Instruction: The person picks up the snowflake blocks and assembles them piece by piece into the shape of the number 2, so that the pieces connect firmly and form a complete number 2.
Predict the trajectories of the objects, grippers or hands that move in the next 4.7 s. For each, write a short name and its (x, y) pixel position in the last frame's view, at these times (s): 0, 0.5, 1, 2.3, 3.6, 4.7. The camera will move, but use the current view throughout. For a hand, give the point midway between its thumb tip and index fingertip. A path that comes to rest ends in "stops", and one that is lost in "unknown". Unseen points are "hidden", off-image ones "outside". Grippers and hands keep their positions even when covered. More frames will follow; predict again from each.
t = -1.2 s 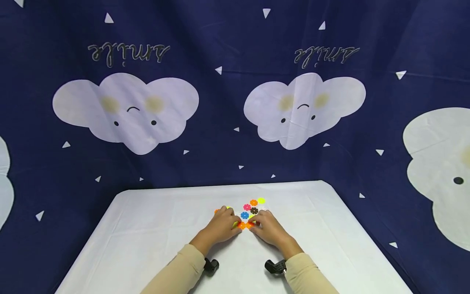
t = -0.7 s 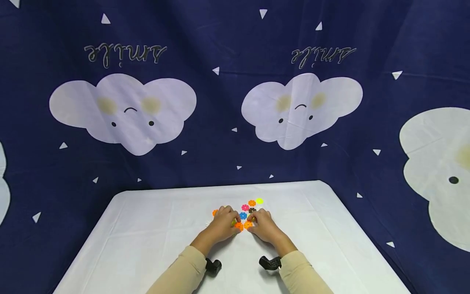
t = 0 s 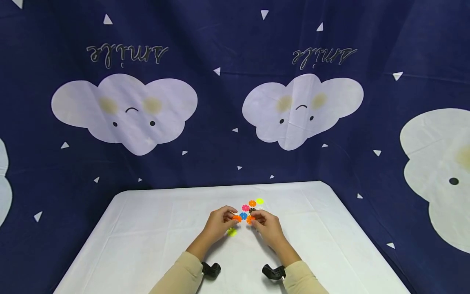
orange snowflake block: (250, 220) (247, 219) (246, 219) (245, 223) (235, 217) (238, 219)
white snowflake block: hidden hidden hidden hidden (260, 216) (247, 221)
right hand: (251, 220) (248, 220) (248, 220) (246, 223) (261, 216) (248, 222)

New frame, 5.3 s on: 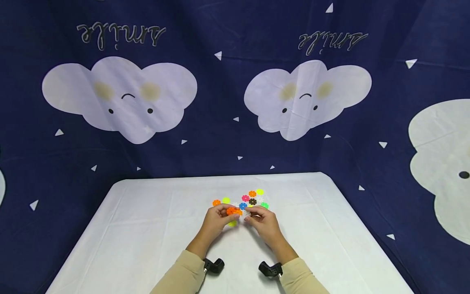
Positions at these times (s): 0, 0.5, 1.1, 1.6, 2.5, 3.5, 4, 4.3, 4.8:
orange snowflake block: (231, 211) (231, 213) (233, 212) (230, 210) (230, 209) (219, 200) stops
orange snowflake block: (238, 212) (238, 214) (238, 214) (236, 211) (236, 211) (226, 201) stops
white snowflake block: (245, 214) (243, 216) (242, 216) (242, 214) (242, 212) (233, 203) stops
yellow snowflake block: (232, 224) (232, 224) (232, 224) (232, 224) (232, 224) (232, 219) (233, 213) (235, 212) (237, 211)
left hand: (238, 213) (239, 215) (240, 214) (237, 212) (238, 212) (232, 206) stops
right hand: (245, 215) (244, 216) (245, 216) (245, 214) (245, 214) (233, 222) (235, 216) (238, 212) (238, 212)

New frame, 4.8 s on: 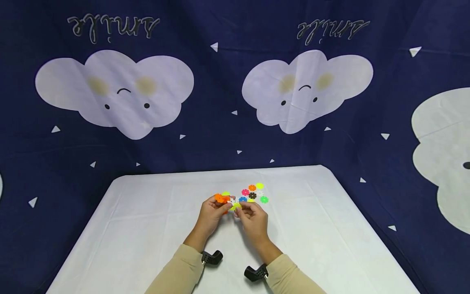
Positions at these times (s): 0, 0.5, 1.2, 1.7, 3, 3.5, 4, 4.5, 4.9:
green snowflake block: (264, 199) (264, 199) (264, 199) (264, 199) (251, 201) (241, 207) stops
right hand: (238, 207) (238, 207) (238, 206) (238, 208) (252, 204) (244, 210) stops

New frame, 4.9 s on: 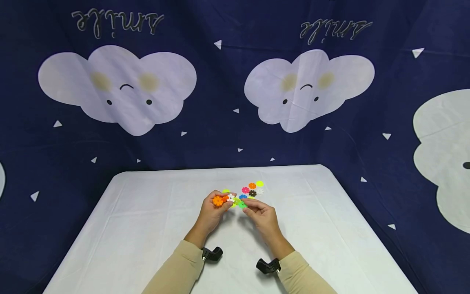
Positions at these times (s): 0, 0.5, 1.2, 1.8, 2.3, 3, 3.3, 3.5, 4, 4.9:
orange snowflake block: (224, 198) (225, 198) (221, 204) (221, 205) (215, 201) (213, 200) (214, 199) (216, 201) stops
white snowflake block: (231, 198) (230, 197) (227, 201) (226, 200) (220, 196) (218, 195) (218, 195) (219, 197) stops
yellow snowflake block: (236, 201) (236, 201) (235, 203) (233, 202) (228, 196) (226, 195) (225, 195) (227, 196) stops
green snowflake block: (242, 204) (242, 204) (240, 205) (240, 204) (234, 198) stops
left hand: (231, 200) (231, 197) (240, 203) (240, 203) (234, 196) (232, 195) (231, 195) (232, 195) (234, 197) (236, 199)

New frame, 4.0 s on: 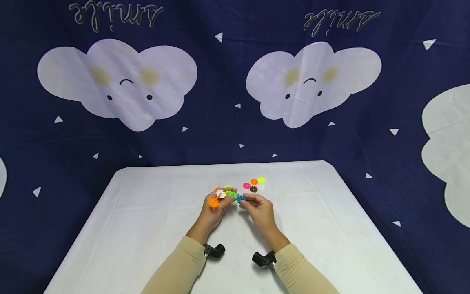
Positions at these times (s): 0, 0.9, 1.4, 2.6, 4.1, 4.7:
yellow snowflake block: (253, 195) (253, 195) (253, 195) (247, 197) (242, 201) (242, 200)

